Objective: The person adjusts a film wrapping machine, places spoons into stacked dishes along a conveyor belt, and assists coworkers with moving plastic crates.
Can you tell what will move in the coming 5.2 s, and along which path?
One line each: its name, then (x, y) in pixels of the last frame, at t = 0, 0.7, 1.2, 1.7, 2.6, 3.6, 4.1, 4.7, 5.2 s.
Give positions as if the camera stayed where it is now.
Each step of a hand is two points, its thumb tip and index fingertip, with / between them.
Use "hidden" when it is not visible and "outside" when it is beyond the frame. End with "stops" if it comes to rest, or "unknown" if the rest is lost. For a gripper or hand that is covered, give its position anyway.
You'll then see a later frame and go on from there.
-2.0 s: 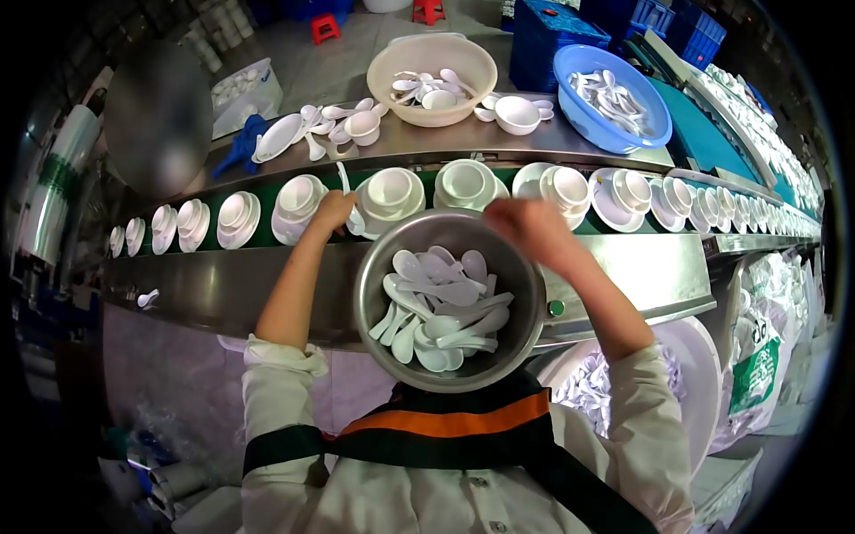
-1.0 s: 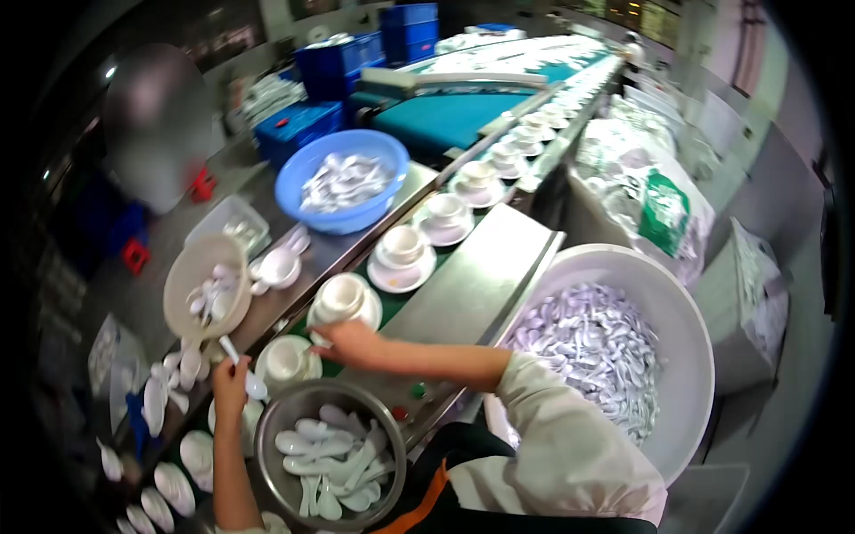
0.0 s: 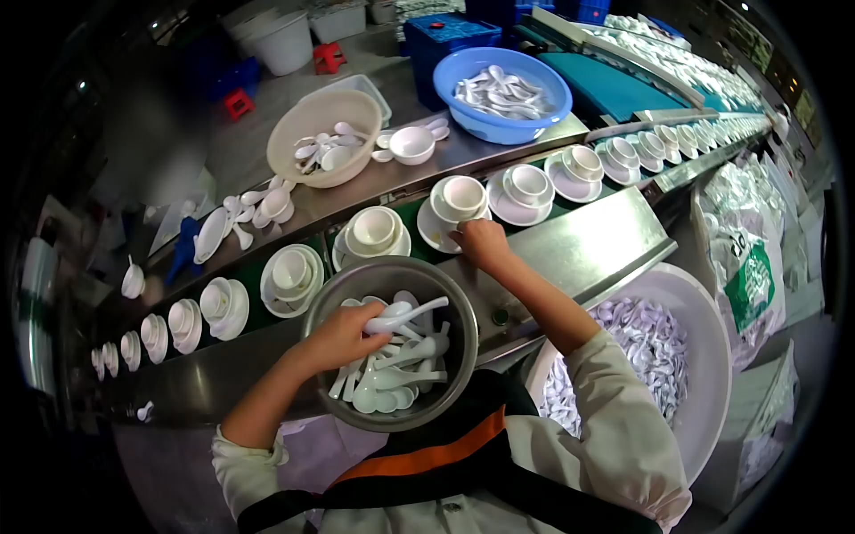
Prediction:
steel bowl of spoons: (390, 344) (390, 344) (390, 344) (390, 344) (390, 344) (391, 343) (391, 343) (413, 341) (446, 317)
second bunch of white spoons: (401, 315) (424, 313) (372, 305) (389, 274) (421, 217) hidden hidden hidden hidden
white ceramic spoon: hidden hidden hidden hidden (514, 186) (508, 217) (508, 217) (508, 217) hidden
left hand: (389, 334)/(382, 320) (431, 329)/(423, 331) (421, 343)/(408, 287) (398, 346)/(395, 336) (402, 222)/(404, 232) (331, 324)/(329, 317) (324, 370)/(332, 354) (352, 366)/(358, 350) (394, 350)/(416, 310)
right hand: (455, 236)/(465, 235) (454, 234)/(464, 235) (500, 239)/(494, 229) (409, 357)/(379, 340) (521, 207)/(520, 199) (520, 219)/(534, 199) (508, 312)/(508, 303) (497, 281)/(493, 268) (446, 363)/(414, 337)

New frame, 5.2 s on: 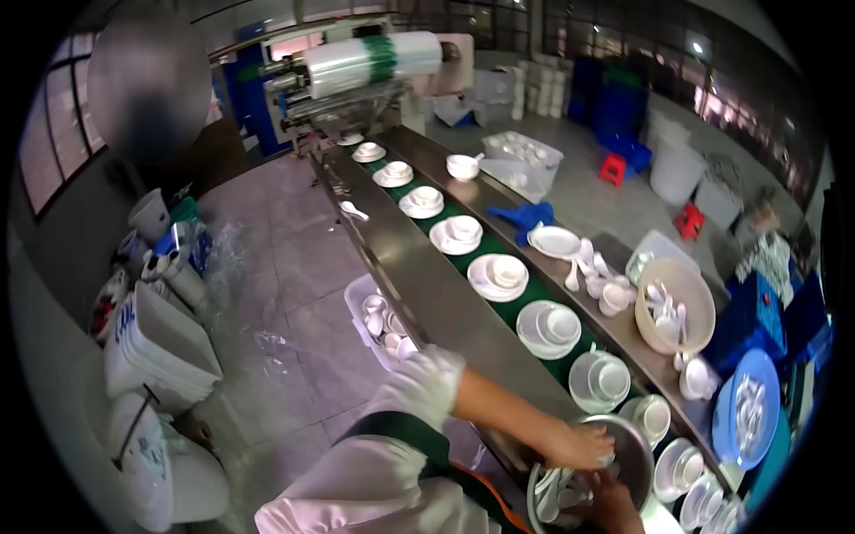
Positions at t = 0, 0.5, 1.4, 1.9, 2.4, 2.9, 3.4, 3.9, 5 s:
third bunch of white spoons: hidden (595, 486) (671, 466) (693, 490) (665, 492) (689, 494) (707, 500) (704, 502) hidden
left hand: (557, 463)/(596, 463) (572, 478)/(586, 478) (680, 471)/(677, 475) (700, 497)/(693, 497) (660, 490)/(661, 485) (695, 502)/(682, 504) (720, 492)/(709, 502) (716, 499)/(704, 508) (458, 443)/(466, 432)
right hand: (570, 506)/(584, 475) (609, 518)/(617, 514) (697, 495)/(698, 493) (690, 509)/(696, 503) (694, 522)/(693, 517) outside (721, 513)/(718, 508) unknown

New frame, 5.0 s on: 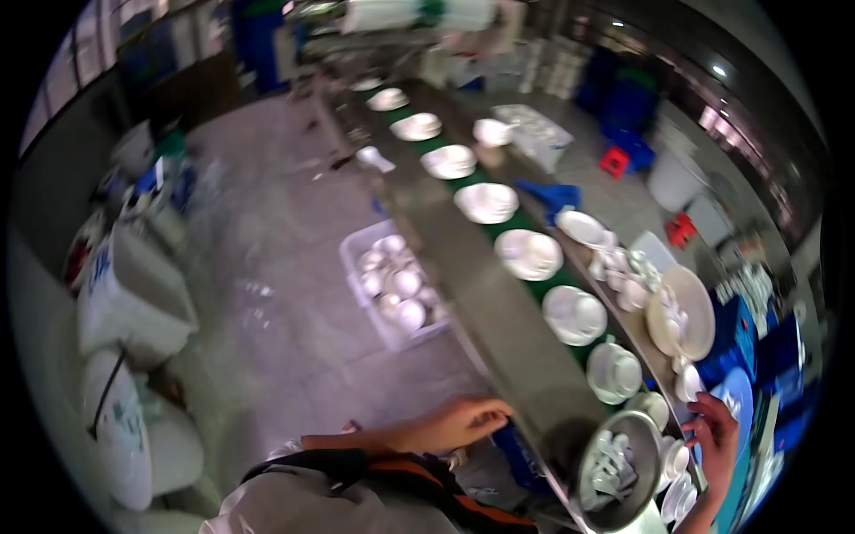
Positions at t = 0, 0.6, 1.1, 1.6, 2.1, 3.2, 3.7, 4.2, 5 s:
left hand: (502, 428)/(509, 417) (310, 362)/(310, 358) (245, 237)/(243, 235) (261, 181)/(264, 180) (295, 163)/(299, 165) (254, 123)/(252, 127) (244, 113)/(243, 117) (235, 101)/(235, 103) (237, 93)/(236, 96)
right hand: (697, 422)/(702, 396) (336, 343)/(338, 340) (264, 197)/(264, 191) (269, 158)/(273, 160) (291, 123)/(294, 126) (298, 134)/(300, 135) (273, 86)/(275, 89) (268, 96)/(274, 99) (262, 52)/(265, 53)

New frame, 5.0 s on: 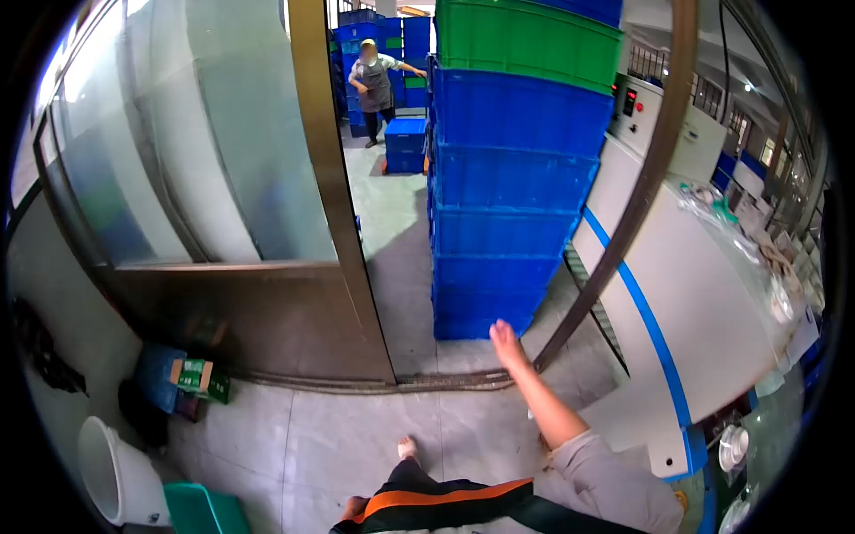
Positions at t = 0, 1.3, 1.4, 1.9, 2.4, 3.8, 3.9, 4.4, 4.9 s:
left hand: (372, 499)/(370, 505) (386, 284)/(382, 287) (376, 255)/(372, 258) (398, 227)/(396, 233) (392, 162)/(391, 165) (454, 57)/(453, 56) stops
right hand: (490, 329)/(496, 322) (451, 106)/(455, 94) (436, 114)/(441, 104) (443, 224)/(448, 228) (428, 108)/(433, 107) (455, 56)/(464, 62) (459, 56)/(468, 62) (464, 55)/(470, 53) (459, 56)/(464, 55)

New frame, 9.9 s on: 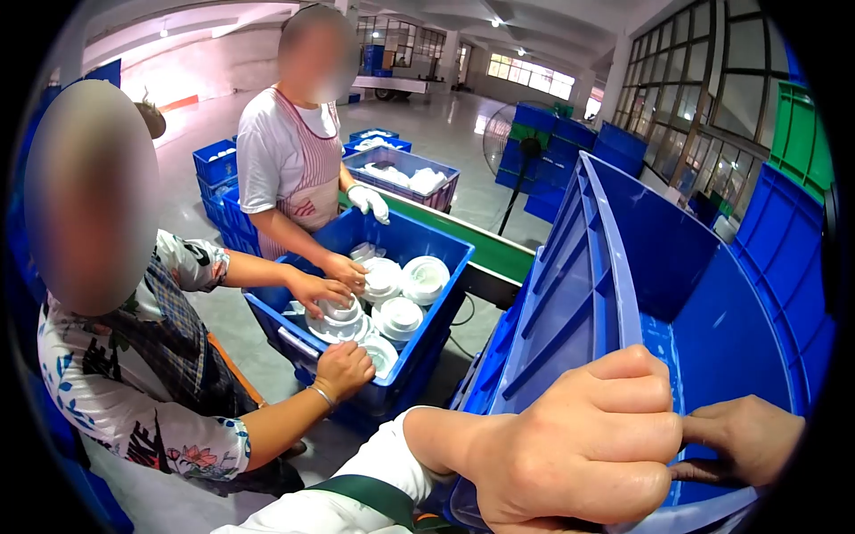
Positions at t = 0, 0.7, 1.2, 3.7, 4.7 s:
left hand: outside/(626, 501) outside/(622, 499) outside/(642, 492) unknown
right hand: (666, 484)/(671, 451) (668, 484)/(664, 433) (667, 485)/(664, 432) (669, 478)/(658, 439) (673, 483)/(677, 453)

